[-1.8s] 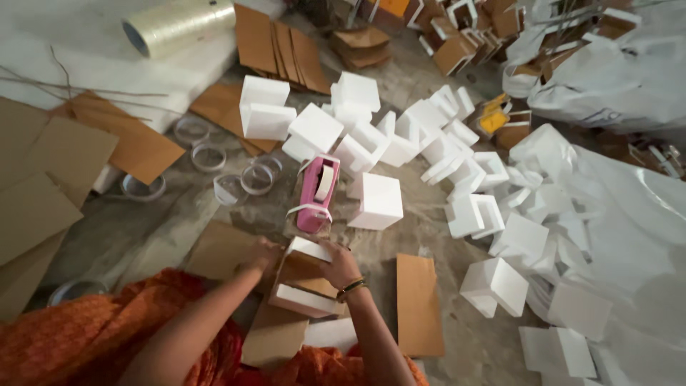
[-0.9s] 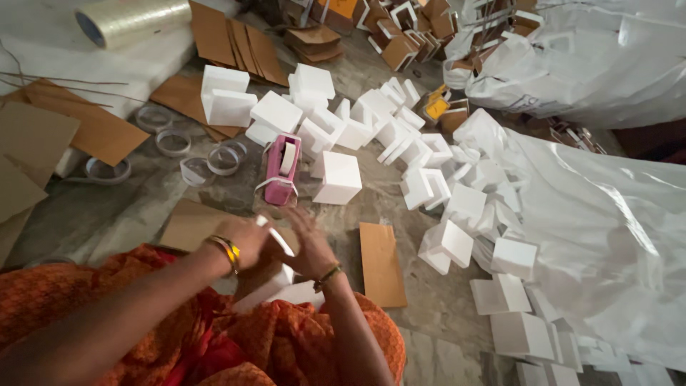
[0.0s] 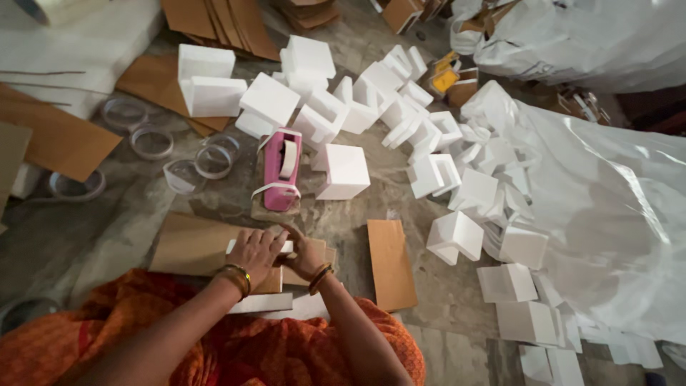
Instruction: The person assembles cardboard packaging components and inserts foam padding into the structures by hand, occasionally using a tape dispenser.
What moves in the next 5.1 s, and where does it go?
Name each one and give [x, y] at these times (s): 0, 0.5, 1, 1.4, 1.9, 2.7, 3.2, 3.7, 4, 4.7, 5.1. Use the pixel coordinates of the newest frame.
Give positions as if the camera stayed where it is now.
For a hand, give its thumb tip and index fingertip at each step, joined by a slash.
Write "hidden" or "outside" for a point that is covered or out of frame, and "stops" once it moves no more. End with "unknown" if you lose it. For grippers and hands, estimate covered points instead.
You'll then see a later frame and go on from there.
cardboard-wrapped U-shaped foam piece: [263, 281] [273, 271] [275, 271] [277, 272] [280, 274] [287, 277] [285, 276] [283, 270] [283, 281] [258, 266] [254, 265]
left hand: [272, 253]/[286, 229] [265, 230]/[259, 235] [274, 231]/[265, 234] [275, 228]/[263, 231] [276, 225]/[268, 229] [277, 253]/[276, 250] [268, 256]/[263, 223] [284, 218]/[281, 215] [266, 243]/[256, 242] [267, 245]/[260, 208] [269, 242]/[263, 224]
right hand: [274, 263]/[283, 225] [284, 251]/[283, 231] [294, 258]/[294, 224] [291, 260]/[292, 222] [288, 254]/[286, 233] [290, 256]/[287, 239] [293, 256]/[289, 237] [291, 251]/[290, 235] [286, 256]/[284, 238] [286, 230]/[276, 222] [291, 188]/[289, 190]

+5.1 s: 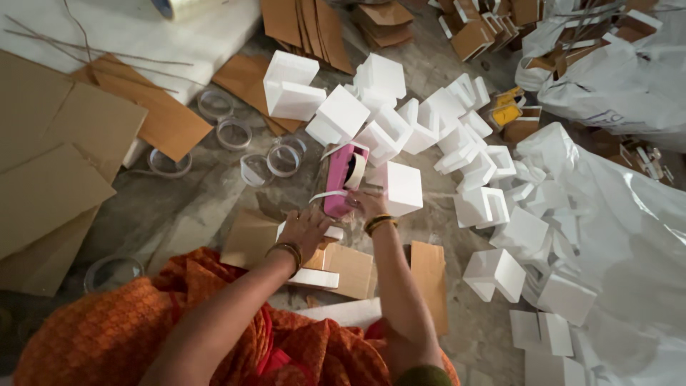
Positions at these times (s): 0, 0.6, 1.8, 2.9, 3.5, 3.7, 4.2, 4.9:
cardboard-wrapped U-shaped foam piece: [313, 257] [313, 257] [317, 264] [331, 263] [319, 253] [320, 251] [322, 253] [331, 270]
left hand: [330, 240]/[326, 222] [336, 245]/[327, 222] [328, 251]/[328, 234] [351, 196]/[340, 197] [325, 251]/[322, 251] [331, 250]/[329, 242] [349, 285]/[343, 283] [339, 226]/[330, 226]
right hand: [352, 192]/[349, 194] [328, 253]/[323, 256] [335, 268]/[338, 257] [347, 251]/[359, 234] [341, 249]/[350, 227] [342, 249]/[353, 227] [343, 253]/[352, 228] [347, 267]/[356, 247]

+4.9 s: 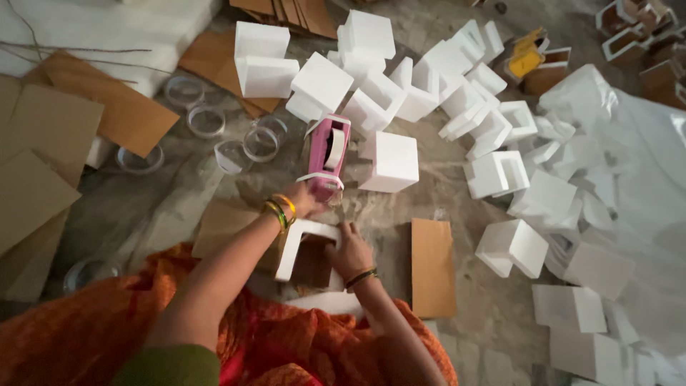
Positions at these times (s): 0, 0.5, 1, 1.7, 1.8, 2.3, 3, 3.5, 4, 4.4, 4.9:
cardboard-wrapped U-shaped foam piece: [311, 255] [299, 276] [378, 250] hidden hidden hidden hidden hidden hidden hidden hidden
white U-shaped foam block: [389, 162] [389, 162] [389, 162] [389, 162] [389, 162] [389, 162] [412, 168] [383, 174] [392, 184] [333, 276] [327, 239]
left hand: [325, 206]/[317, 207] [294, 215]/[305, 225] [366, 265]/[362, 260] [359, 268]/[354, 258] [318, 255]/[313, 246] [275, 271]/[277, 251] [283, 259]/[277, 248] [268, 221]/[263, 198] [271, 227]/[269, 204] [308, 300]/[320, 219] [265, 198]/[266, 196]
right hand: [327, 250]/[338, 228] [322, 264]/[326, 240] [408, 262]/[425, 249] outside outside [405, 260]/[443, 236] [405, 165]/[422, 159] [409, 185]/[422, 169] [403, 182]/[418, 161] [351, 253]/[345, 231] [344, 254]/[364, 225]

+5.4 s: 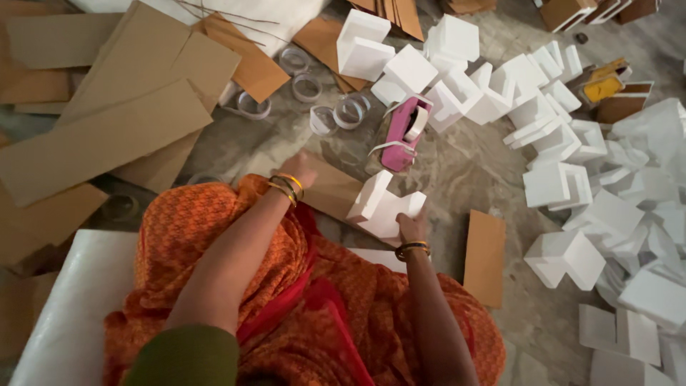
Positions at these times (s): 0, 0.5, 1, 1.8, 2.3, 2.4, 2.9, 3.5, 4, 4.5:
white U-shaped foam block: [386, 208] [385, 209] [384, 204] [381, 203] [396, 203] [389, 202] [373, 197] [370, 196] stops
long tan cardboard strip: [341, 193] [340, 195] [343, 191] [344, 194] [351, 197] [345, 195] [339, 197] [362, 220] [361, 221] [376, 217]
left hand: [311, 172]/[303, 159] [298, 165]/[290, 168] [324, 160]/[317, 158] [348, 170]/[344, 160] [326, 162]/[324, 154] [326, 163]/[323, 158] [342, 166]/[338, 161] [356, 192]/[348, 181] [355, 190]/[348, 176] [363, 233]/[361, 170]
right hand: [399, 216]/[408, 204] [399, 216]/[410, 203] [400, 213]/[405, 204] [395, 214]/[407, 198] [413, 215]/[422, 214] [405, 214]/[413, 215] [391, 208]/[404, 195] [438, 227]/[424, 230] [430, 212]/[423, 210] [398, 215]/[389, 198]

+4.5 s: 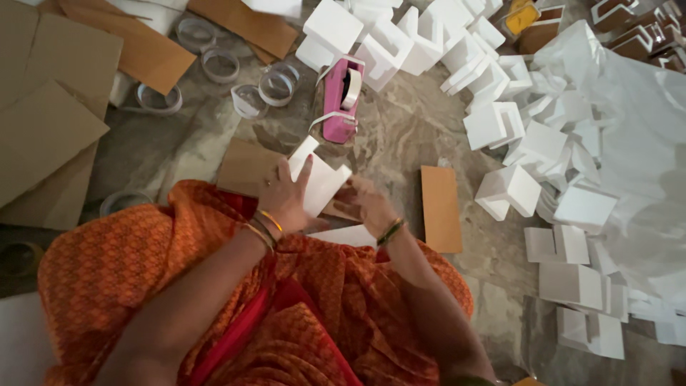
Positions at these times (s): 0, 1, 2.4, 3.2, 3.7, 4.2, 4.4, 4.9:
white U-shaped foam block: [317, 180] [326, 188] [324, 189] [327, 187] [328, 189] [334, 191] [334, 196] [334, 198]
long tan cardboard strip: [330, 207] [302, 188] [313, 167] [311, 161] [321, 153] [324, 152] [323, 157] [325, 158]
short orange-brown cardboard sheet: [441, 208] [441, 212] [332, 195] [330, 176] [332, 190] [338, 192] [338, 195] [334, 198]
left hand: [320, 226]/[303, 160] [317, 218]/[333, 170] [326, 214]/[332, 184] [317, 216]/[331, 180] [327, 233]/[337, 172] [327, 223]/[333, 171] [327, 228]/[335, 176] [328, 232]/[329, 165]
right hand: [352, 199]/[340, 182] [414, 193]/[432, 182] [325, 224]/[335, 192] [314, 216]/[336, 216] [317, 212]/[322, 213] [357, 177]/[356, 159] [352, 182]/[354, 167] [354, 189]/[354, 185]

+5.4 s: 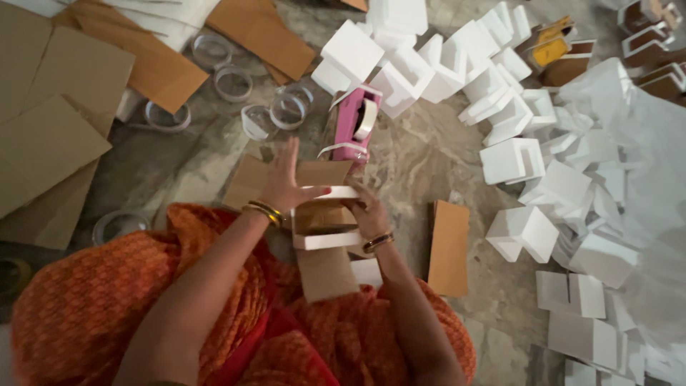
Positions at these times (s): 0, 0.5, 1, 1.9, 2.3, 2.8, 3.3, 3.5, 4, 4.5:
white U-shaped foam block: [327, 218] [334, 220] [349, 223] [349, 217] [346, 217] [347, 220] [341, 219] [339, 212] [328, 203] [326, 199]
long tan cardboard strip: [325, 266] [320, 271] [326, 272] [324, 267] [321, 268] [324, 269] [314, 271] [315, 266] [298, 258] [297, 254]
short orange-brown cardboard sheet: [324, 218] [332, 220] [348, 224] [348, 218] [344, 219] [345, 220] [339, 220] [338, 213] [330, 205] [328, 200]
left hand: [326, 193]/[300, 139] [329, 180]/[317, 187] [341, 176]/[332, 181] [343, 197]/[339, 193] [327, 208]/[318, 174] [356, 170]/[341, 169] [325, 184]/[320, 172] [325, 159]/[317, 149] [333, 178]/[333, 171] [332, 173]/[338, 164]
right hand: [344, 203]/[349, 184] [350, 208]/[355, 187] [359, 211]/[361, 189] [357, 205]/[360, 186] [359, 205]/[360, 188] [357, 207]/[359, 188] [354, 205]/[356, 189] [349, 197]/[352, 181] [377, 160]/[375, 152] [359, 173]/[359, 171]

